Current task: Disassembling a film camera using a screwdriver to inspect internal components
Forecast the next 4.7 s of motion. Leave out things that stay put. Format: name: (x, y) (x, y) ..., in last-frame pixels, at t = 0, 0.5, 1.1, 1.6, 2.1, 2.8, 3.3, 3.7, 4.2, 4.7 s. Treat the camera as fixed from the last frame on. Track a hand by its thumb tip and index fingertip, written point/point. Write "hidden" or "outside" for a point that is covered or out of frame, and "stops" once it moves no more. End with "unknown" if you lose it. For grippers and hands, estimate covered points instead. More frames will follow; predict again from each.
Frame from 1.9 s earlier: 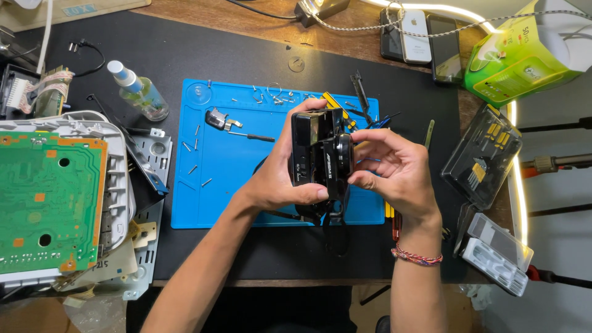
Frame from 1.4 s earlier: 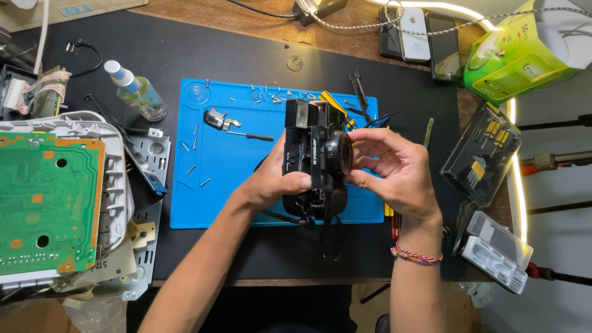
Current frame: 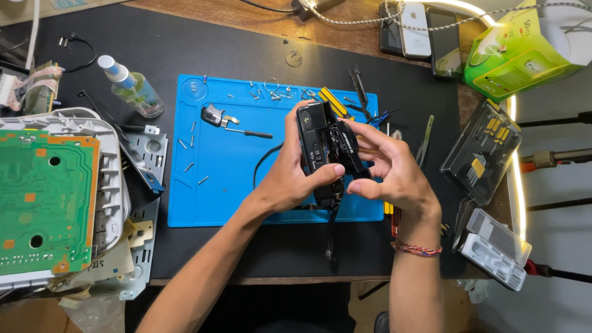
black film camera: (328, 151) (331, 153) (333, 156) (332, 157) (330, 158) (329, 156) (322, 150) (318, 146) stops
left hand: (340, 167)/(314, 100) (341, 168)/(318, 106) (346, 171)/(321, 107) (344, 174)/(318, 109) (344, 175)/(321, 108) (344, 172)/(320, 109) (341, 164)/(312, 100) (338, 158)/(311, 106) (337, 154)/(311, 113) (343, 160)/(319, 109)
right hand: (346, 188)/(341, 121) (356, 189)/(341, 134) (357, 194)/(339, 136) (355, 194)/(340, 136) (353, 198)/(341, 137) (348, 195)/(343, 132) (344, 188)/(344, 122) (342, 178)/(347, 120) (339, 178)/(346, 123) (345, 167)/(338, 126)

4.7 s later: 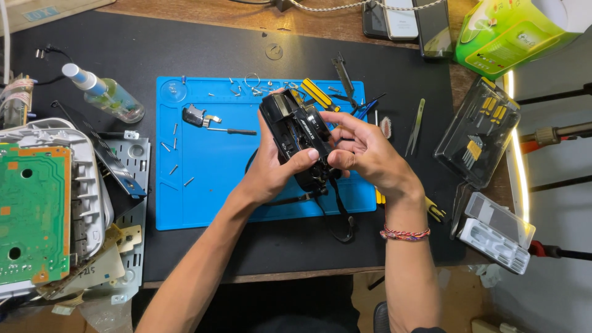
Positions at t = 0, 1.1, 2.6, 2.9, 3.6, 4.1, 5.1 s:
black film camera: (297, 138) (303, 142) (314, 149) (311, 149) (264, 129) (261, 120) (299, 147)
left hand: (321, 152)/(294, 101) (316, 156)/(290, 96) (321, 176)/(306, 95) (316, 181)/(312, 93) (236, 122)/(306, 125) (255, 112)/(297, 123) (245, 127)/(310, 163)
right hand: (324, 158)/(319, 117) (321, 145)/(319, 121) (318, 163)/(316, 136) (310, 174)/(324, 139) (321, 166)/(321, 133) (351, 131)/(356, 111) (330, 155)/(337, 123)

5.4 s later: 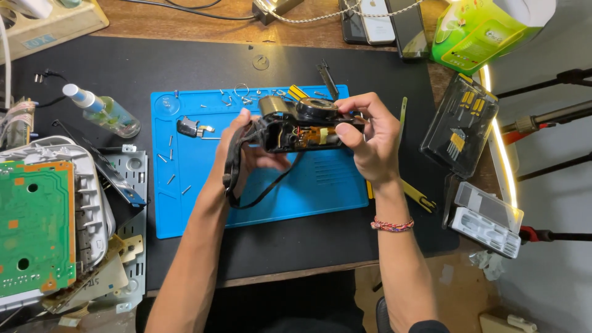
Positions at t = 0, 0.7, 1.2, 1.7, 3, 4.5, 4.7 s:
black film camera: (305, 125) (304, 104) (272, 124) (266, 126) (257, 127) (239, 118) (243, 117)
yellow and black screwdriver: (302, 95) (302, 95) (302, 95) (302, 95) (316, 113) (322, 165) (314, 172)
left hand: (242, 110)/(281, 122) (288, 129)/(280, 117) (272, 114)/(261, 111) (271, 121)/(258, 121) (250, 118)/(252, 117) (239, 106)/(221, 114) (238, 111)/(218, 118)
right hand: (338, 122)/(343, 108) (339, 110)/(345, 106) (294, 133)/(309, 124) (288, 142)/(304, 129) (331, 124)/(333, 126) (330, 152)/(308, 152) (322, 153)/(305, 161)

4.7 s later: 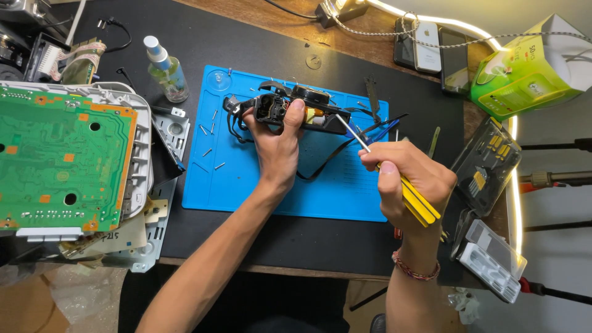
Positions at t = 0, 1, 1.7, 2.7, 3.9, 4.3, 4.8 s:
black film camera: (299, 109) (299, 104) (306, 108) (295, 101) (302, 106) (285, 102) (278, 98)
yellow and black screwdriver: (392, 174) (378, 170) (399, 163) (415, 152) (395, 170) (362, 159) (348, 156)
left hand: (300, 102)/(271, 105) (313, 104)/(275, 101) (316, 107)/(279, 102) (311, 111)/(284, 92) (332, 129)/(271, 82) (309, 115)/(248, 90) (297, 109)/(250, 91)
right hand: (388, 159)/(363, 163) (364, 157)/(351, 154) (393, 150)/(374, 156) (414, 169)/(406, 118) (387, 171)/(377, 154) (357, 157)/(350, 138) (341, 153)/(339, 134)

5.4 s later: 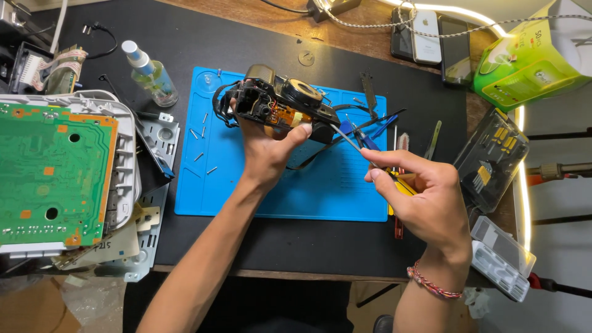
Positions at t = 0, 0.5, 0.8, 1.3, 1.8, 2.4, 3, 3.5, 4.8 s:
black film camera: (285, 106) (302, 120) (296, 114) (295, 110) (289, 106) (282, 106) (274, 100) (276, 102) (290, 123)
yellow and black screwdriver: (381, 167) (386, 169) (387, 169) (386, 179) (384, 176) (375, 169) (358, 165) (362, 166) (391, 140)
left hand: (308, 127)/(262, 88) (320, 143)/(289, 92) (313, 134)/(281, 89) (314, 135)/(264, 83) (305, 130)/(274, 92) (299, 125)/(271, 88) (293, 117)/(264, 89) (297, 120)/(252, 81) (273, 148)/(288, 109)
right hand: (372, 174)/(363, 156) (371, 169)/(363, 152) (381, 177)/(371, 157) (378, 185)/(368, 164) (376, 179)/(366, 162) (363, 172)/(354, 154) (346, 164)/(339, 142) (351, 166)/(343, 146) (385, 140)/(372, 121)

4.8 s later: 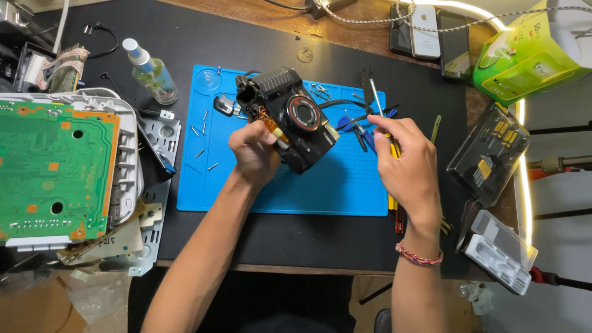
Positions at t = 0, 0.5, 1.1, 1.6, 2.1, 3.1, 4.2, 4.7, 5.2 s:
black film camera: (289, 118) (318, 146) (336, 153) (329, 146) (327, 135) (334, 156) (337, 158) (329, 158) (329, 158)
yellow and black screwdriver: (388, 133) (383, 148) stops
left hand: (272, 144)/(286, 105) (306, 165)/(317, 98) (337, 182)/(331, 114) (333, 167)/(319, 94) (330, 145)/(322, 88) (338, 176)/(344, 102) (335, 172)/(342, 109) (315, 157)/(332, 108) (325, 148)/(330, 106)
right hand: (382, 133)/(369, 115) (341, 151)/(354, 107) (354, 152)/(361, 114) (340, 165)/(353, 109) (343, 186)/(350, 118) (341, 163)/(351, 121) (340, 152)/(353, 128) (345, 164)/(348, 120) (330, 174)/(340, 114)

